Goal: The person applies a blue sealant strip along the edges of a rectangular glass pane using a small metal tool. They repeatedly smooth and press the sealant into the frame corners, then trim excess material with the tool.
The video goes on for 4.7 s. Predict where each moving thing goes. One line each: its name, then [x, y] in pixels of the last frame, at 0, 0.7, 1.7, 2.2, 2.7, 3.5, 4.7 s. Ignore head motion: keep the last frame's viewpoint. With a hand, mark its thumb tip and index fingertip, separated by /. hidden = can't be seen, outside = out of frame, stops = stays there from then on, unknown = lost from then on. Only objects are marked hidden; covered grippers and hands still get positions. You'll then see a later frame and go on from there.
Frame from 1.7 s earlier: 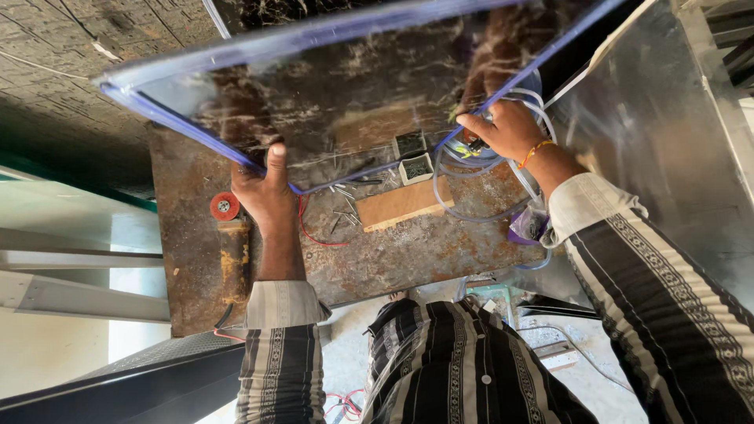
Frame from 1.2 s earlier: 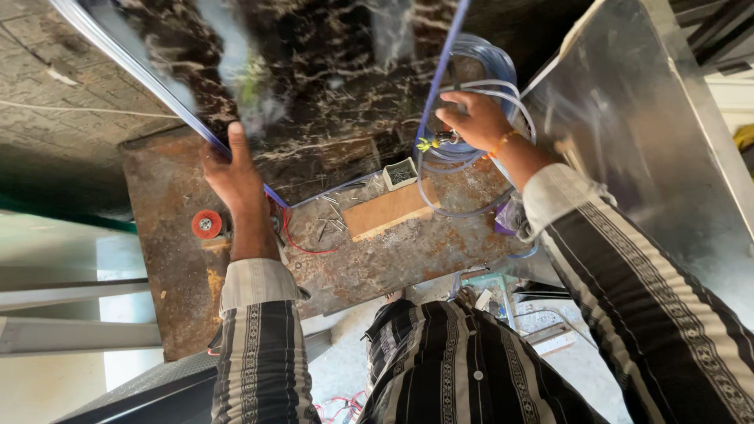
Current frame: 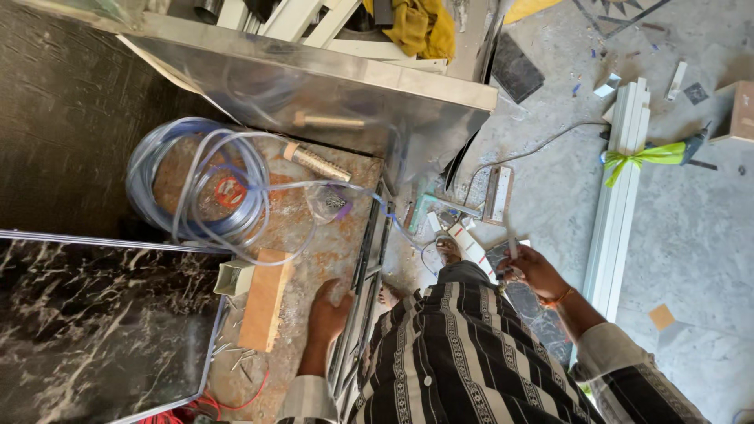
black marbled glass pane: [465, 153] [465, 153] [534, 102] [561, 105] [581, 149] [441, 281] hidden
small metal knife with keys and yellow charm: [512, 253] [527, 73] [585, 70] [619, 70] [623, 148] [594, 144] [461, 190]
left hand: [352, 292]/[339, 278] [433, 314]/[412, 314] [472, 293]/[450, 294] [481, 289]/[460, 288] [605, 208]/[596, 169] [448, 398]/[440, 392] unknown
right hand: [505, 254]/[497, 250] [497, 75]/[505, 88] [563, 81]/[562, 82] [595, 95]/[596, 100] [603, 151]/[599, 156] [581, 176]/[563, 150] [453, 200]/[447, 207]

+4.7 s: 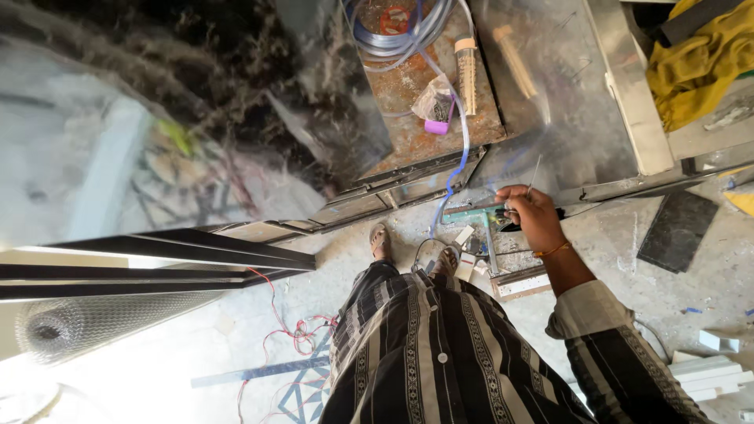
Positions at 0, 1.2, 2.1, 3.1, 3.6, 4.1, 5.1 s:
black marbled glass pane: hidden [376, 176] [400, 172] [429, 192] stops
coiled translucent blue sealant strip: [406, 29] [436, 75] [506, 100] [372, 125] [363, 111] [357, 100] [415, 96]
small metal knife with keys and yellow charm: [524, 198] [455, 142] [560, 139] [381, 70] hidden hidden [433, 91]
right hand: [509, 197]/[499, 195] [447, 144]/[442, 137] [521, 135]/[520, 123] [343, 65]/[351, 51] unknown

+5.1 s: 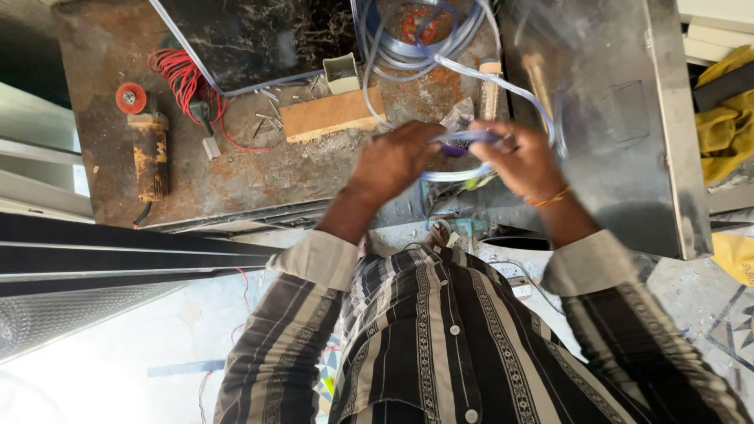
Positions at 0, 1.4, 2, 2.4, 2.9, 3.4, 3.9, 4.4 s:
black marbled glass pane: [430, 206] [391, 204] [387, 204] [386, 202] [384, 205] [387, 207] [392, 214] [395, 214]
coiled translucent blue sealant strip: [462, 139] [414, 226] [379, 185] [387, 180] [386, 179] [393, 179] [413, 196] [419, 179]
small metal knife with keys and yellow charm: [495, 147] [475, 238] [444, 175] [450, 165] [453, 171] [454, 176] [463, 174] [485, 142]
left hand: [439, 149]/[442, 132] [360, 208]/[360, 197] [321, 185]/[316, 178] [335, 186]/[327, 178] [340, 187]/[331, 183] [347, 200]/[344, 183] [345, 213]/[344, 200] [358, 206]/[356, 189]
right hand: [474, 149]/[473, 128] [474, 251]/[467, 233] [431, 185]/[432, 171] [437, 175]/[435, 162] [441, 180]/[441, 169] [443, 185]/[442, 173] [479, 195]/[474, 174] [474, 156]/[474, 148]

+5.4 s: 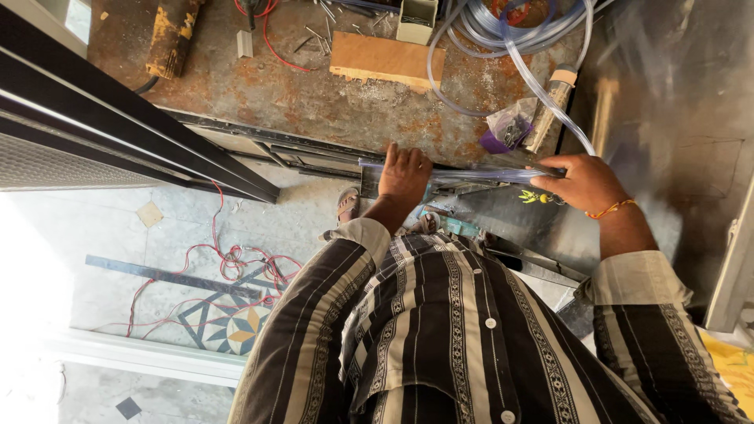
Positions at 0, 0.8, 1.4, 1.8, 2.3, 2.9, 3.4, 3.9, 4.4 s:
black marbled glass pane: [436, 188] [446, 188] [467, 177] [467, 174] [463, 174] [473, 175] [478, 177] [474, 178] [464, 176]
coiled translucent blue sealant strip: [477, 174] [491, 176] [518, 166] [524, 168] [535, 162] [540, 168] [545, 175] [540, 175] [532, 173]
small metal knife with keys and yellow charm: [545, 171] [544, 177] [553, 169] [553, 173] [547, 177] [537, 193] [518, 185] stops
left hand: [424, 167]/[428, 154] [433, 175]/[435, 169] [479, 161]/[487, 149] [502, 164]/[511, 150] [505, 172]/[536, 150] [523, 168]/[526, 160] [522, 172]/[526, 162] [521, 172]/[519, 163] [516, 169]/[516, 158]
right hand: [535, 183]/[541, 165] [531, 186]/[531, 170] [545, 174]/[548, 162] [542, 178]/[544, 165] [540, 182]/[540, 173] [531, 204]/[530, 202] [510, 203]/[518, 193] [509, 198]/[515, 198] [504, 193]/[509, 196]

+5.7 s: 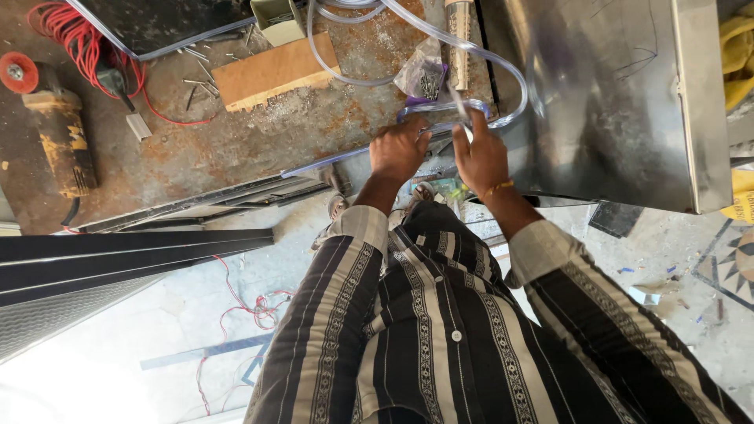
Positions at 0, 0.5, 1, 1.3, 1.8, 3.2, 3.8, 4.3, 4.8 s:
black marbled glass pane: [379, 159] [372, 162] [367, 161] [366, 163] [364, 160] [367, 159] [367, 158] [363, 184] [352, 197]
coiled translucent blue sealant strip: [445, 124] [445, 128] [440, 128] [438, 129] [438, 128] [436, 125] [428, 120] [419, 161] [372, 181]
small metal knife with keys and yellow charm: [462, 114] [435, 141] [428, 144] [425, 139] [427, 142] [440, 135] [437, 119] [426, 154] [434, 180]
left hand: [432, 132]/[426, 121] [427, 132]/[419, 122] [422, 132]/[417, 121] [419, 132]/[415, 127] [417, 127]/[414, 122] [422, 128]/[414, 115] [412, 123]/[414, 119] [398, 172]/[400, 167] [256, 209]/[264, 187]
right hand: [455, 129]/[461, 117] [432, 157]/[439, 153] [425, 161]/[431, 154] [425, 153]/[432, 149] [419, 150]/[426, 144] [428, 140]/[436, 136] [425, 128]/[437, 121] [410, 170]/[418, 155] [421, 203]/[429, 186]

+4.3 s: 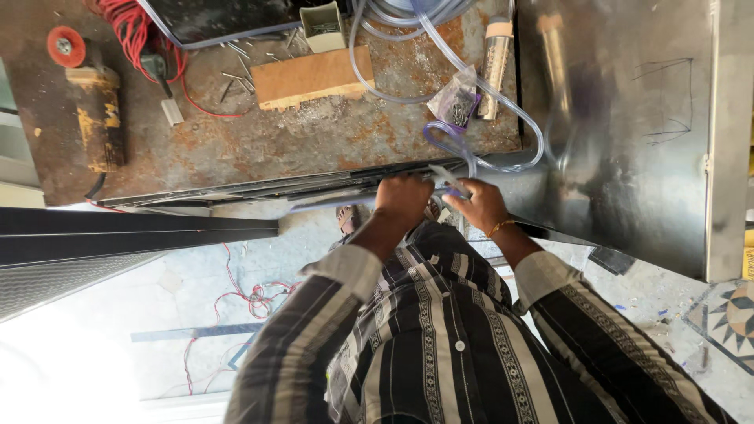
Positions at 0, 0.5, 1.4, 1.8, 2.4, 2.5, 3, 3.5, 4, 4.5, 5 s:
black marbled glass pane: [389, 203] [384, 222] [87, 112] [128, 158] [159, 175] [157, 172] [188, 150] [183, 148] [186, 154] stops
coiled translucent blue sealant strip: [445, 188] [406, 210] [61, 99] [113, 143] [155, 157] [151, 151] [166, 110] [170, 111] [179, 116] [209, 116] [214, 110]
small metal knife with keys and yellow charm: [454, 183] [458, 209] [436, 203] [309, 174] [303, 138] [321, 132] [355, 83] [374, 75] [375, 71] [375, 77] [361, 78]
left hand: [423, 196]/[426, 191] [312, 239]/[322, 219] outside outside outside outside outside [34, 153]/outside [105, 162]/[48, 113] [128, 154]/[88, 104] [134, 149]/[103, 112]
right hand: [437, 196]/[445, 183] [443, 230]/[452, 213] [437, 218]/[439, 187] [323, 180]/[317, 160] [304, 149]/[303, 131] [307, 140]/[316, 123] [318, 104]/[324, 93] [332, 104]/[334, 90] [334, 97]/[336, 86] [332, 100]/[330, 83] [317, 98]/[320, 78]

